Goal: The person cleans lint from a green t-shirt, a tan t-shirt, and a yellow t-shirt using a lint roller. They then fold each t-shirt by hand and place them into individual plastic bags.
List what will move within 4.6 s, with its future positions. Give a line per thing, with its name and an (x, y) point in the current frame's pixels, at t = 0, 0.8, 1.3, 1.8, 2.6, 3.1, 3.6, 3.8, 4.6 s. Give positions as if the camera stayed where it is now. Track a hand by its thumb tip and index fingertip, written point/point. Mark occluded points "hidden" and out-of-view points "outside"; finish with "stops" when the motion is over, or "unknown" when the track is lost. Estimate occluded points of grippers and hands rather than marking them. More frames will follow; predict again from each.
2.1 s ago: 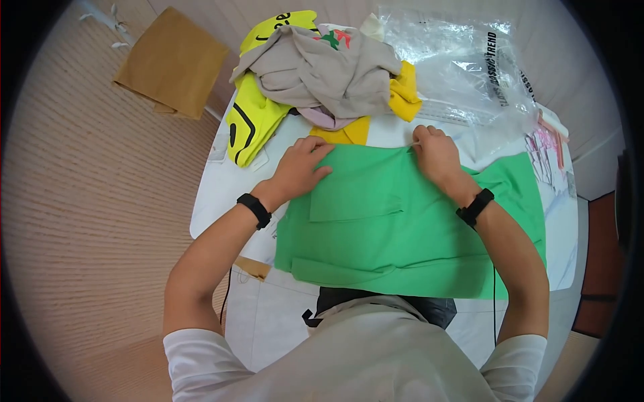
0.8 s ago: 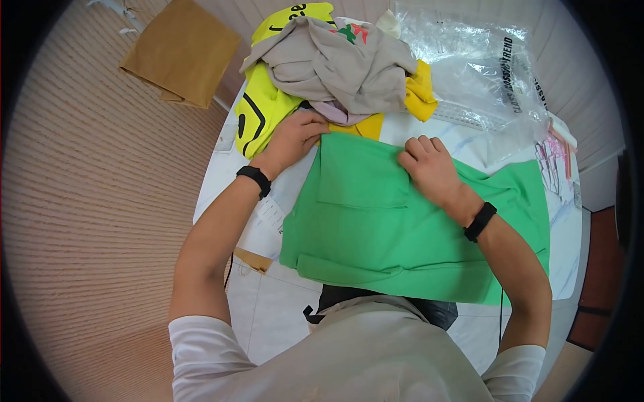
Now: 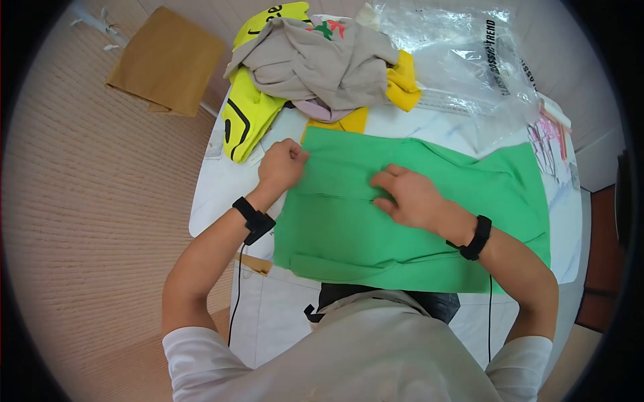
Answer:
green t-shirt with cat print: (408, 216) (435, 217) (433, 210) (435, 211) (440, 227) (444, 225) (428, 226) (416, 225) (392, 224)
left hand: (308, 156)/(295, 154) (315, 135)/(309, 128) (313, 113)/(311, 109) (306, 120)/(305, 111) (305, 224)/(308, 215) (307, 236)/(312, 222) (346, 253)/(355, 209) (322, 239)/(321, 196) (294, 175)/(288, 178)
right hand: (383, 201)/(381, 184) (523, 159)/(513, 143) (539, 154)/(539, 149) (550, 175)/(551, 169) (555, 209)/(554, 202) (559, 220)/(555, 211) (532, 225)/(537, 199) (534, 224)/(538, 199) (409, 263)/(408, 242)

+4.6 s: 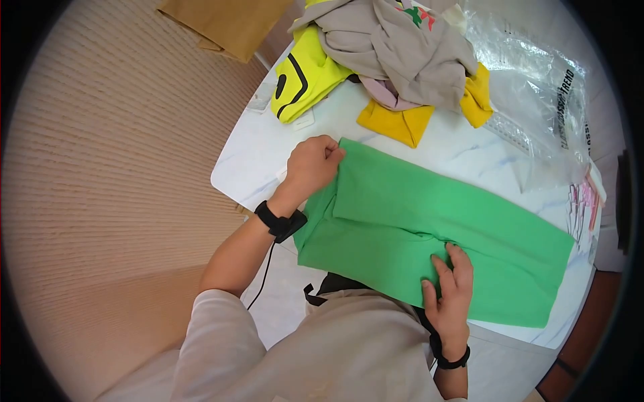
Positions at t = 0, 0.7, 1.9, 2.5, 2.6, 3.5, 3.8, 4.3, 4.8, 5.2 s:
green t-shirt with cat print: (428, 236) (442, 240) (473, 248) (485, 256) (485, 254) (393, 230) (372, 211) (377, 216) (382, 221) (377, 224)
left hand: (341, 152)/(333, 154) (334, 207)/(342, 202) (426, 237)/(450, 192) (435, 263)/(467, 232) (433, 264)/(465, 233) (339, 177)/(375, 184) (320, 197)/(339, 194) (311, 232)/(315, 203) (304, 235)/(307, 204) (295, 241)/(282, 214)
right hand: (430, 281)/(438, 259) (432, 280)/(439, 263) (440, 288)/(460, 255) (558, 282)/(563, 286) (555, 278)/(557, 284) (439, 196)/(449, 169) (327, 211)/(334, 190) (403, 297)/(402, 276) (412, 309)/(412, 306) (462, 224)/(460, 202)

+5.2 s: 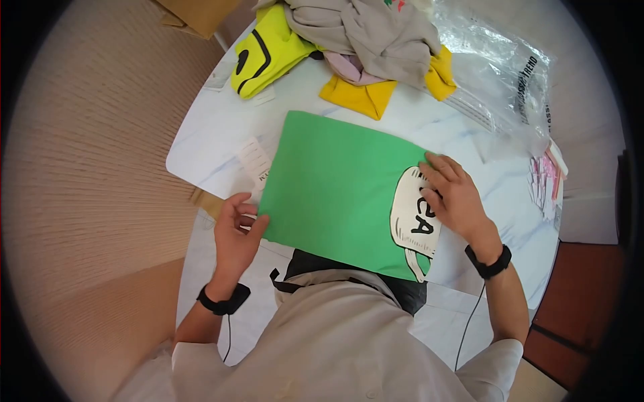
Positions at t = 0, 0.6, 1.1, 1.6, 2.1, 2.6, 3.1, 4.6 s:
green t-shirt with cat print: (347, 193) (346, 193) (388, 185) (394, 189) (391, 193) (397, 192) (388, 192) (335, 180)
left hand: (263, 219)/(247, 191) (289, 235)/(288, 223) (309, 230)/(314, 205) (316, 224)/(321, 217) (318, 242)/(320, 229) (334, 180)/(346, 146) (366, 148)/(369, 105) (256, 134)/(275, 141)
right hand: (432, 189)/(428, 167) (438, 177)/(444, 176) (407, 256)/(415, 238) (421, 260)/(424, 255) (433, 271)/(437, 267) (455, 234)/(465, 203) (463, 197)/(480, 166) (402, 141)/(400, 142)

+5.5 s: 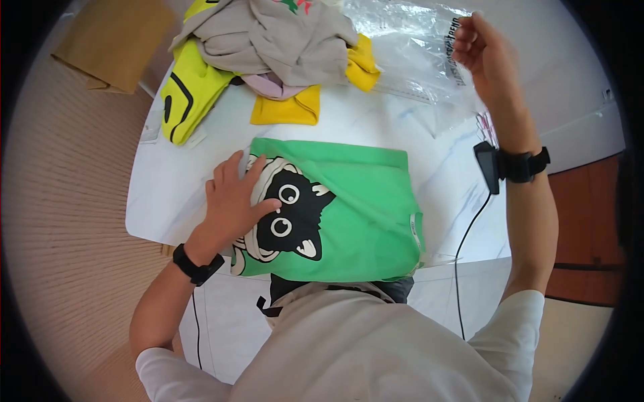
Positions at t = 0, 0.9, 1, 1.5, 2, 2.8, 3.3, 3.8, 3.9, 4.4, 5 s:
green t-shirt with cat print: (332, 211) (333, 213) (333, 213) (348, 211) (342, 213) stops
white SYM hang tag: hidden hidden hidden hidden hidden (450, 224) (437, 230) (452, 209) (464, 223) (488, 263) (457, 247)
left hand: (272, 207)/(260, 159) (269, 206)/(262, 158) (269, 206)/(262, 158) (306, 215)/(310, 172) (425, 281)/(420, 268) (451, 273)/(447, 270) (440, 236)/(420, 209) (450, 224)/(444, 229) (457, 231)/(450, 234) (464, 269)/(459, 262) (436, 249)/(443, 237)
right hand: (472, 18)/(459, 24) (401, 42)/(398, 50) (396, 45)/(392, 52) (424, 55)/(420, 62) (421, 50)/(418, 56) (426, 60)/(420, 64) (451, 42)/(445, 48) (451, 46)/(444, 51) (454, 47)/(447, 53) (448, 46)/(442, 53) (484, 61)/(476, 72)

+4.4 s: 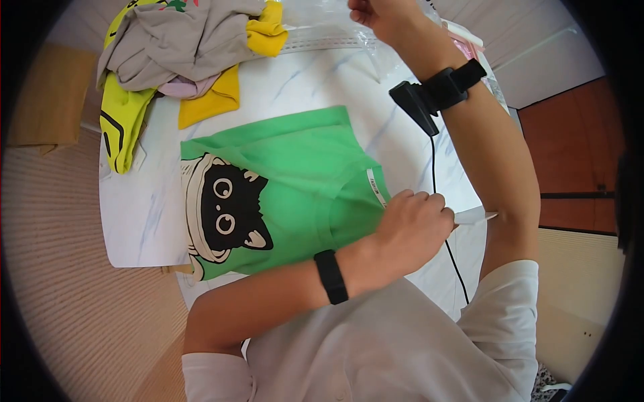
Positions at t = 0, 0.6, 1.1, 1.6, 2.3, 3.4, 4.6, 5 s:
green t-shirt with cat print: (282, 191) (282, 191) (282, 191) (271, 194) (272, 193) (277, 193) (155, 220) (146, 223)
tan t-shirt: (176, 46) (176, 46) (176, 46) (176, 46) (176, 46) (176, 46) (176, 46) (186, 37)
white SYM hang tag: (473, 216) (267, 242) stops
left hand: (444, 228)/(436, 220) (399, 212)/(403, 196) (206, 157)/(209, 140) (199, 180)/(190, 155) (186, 151)/(180, 141) (199, 199)/(178, 190) (97, 205)/(79, 199) (172, 66)/(171, 33)
right hand: outside outside (397, 133)/(398, 138) (337, 113)/(341, 112) (342, 108)/(345, 108) (421, 192)/(419, 171) (315, 237)/(300, 201) (353, 211)/(350, 190)

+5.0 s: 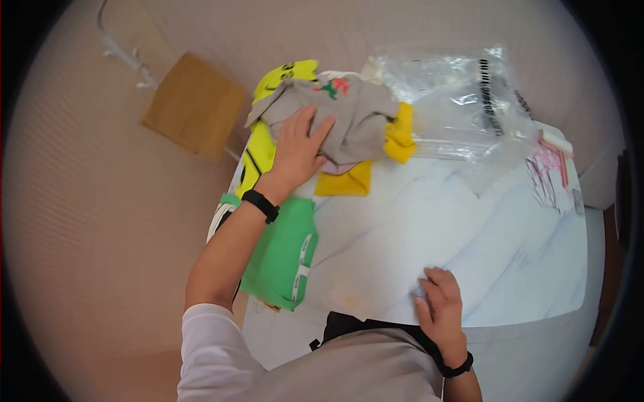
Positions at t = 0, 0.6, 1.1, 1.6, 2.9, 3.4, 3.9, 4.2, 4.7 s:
tan t-shirt: (332, 119) (321, 83) (406, 93) (483, 187) (495, 258) (484, 262) (492, 233) (472, 180) (462, 236)
left hand: (322, 148)/(325, 123) outside unknown
right hand: (420, 300)/(424, 283) (436, 297)/(440, 286) (492, 255)/(549, 174) (586, 216)/(571, 211) (543, 286)/(546, 255) (569, 274)/(561, 257) unknown

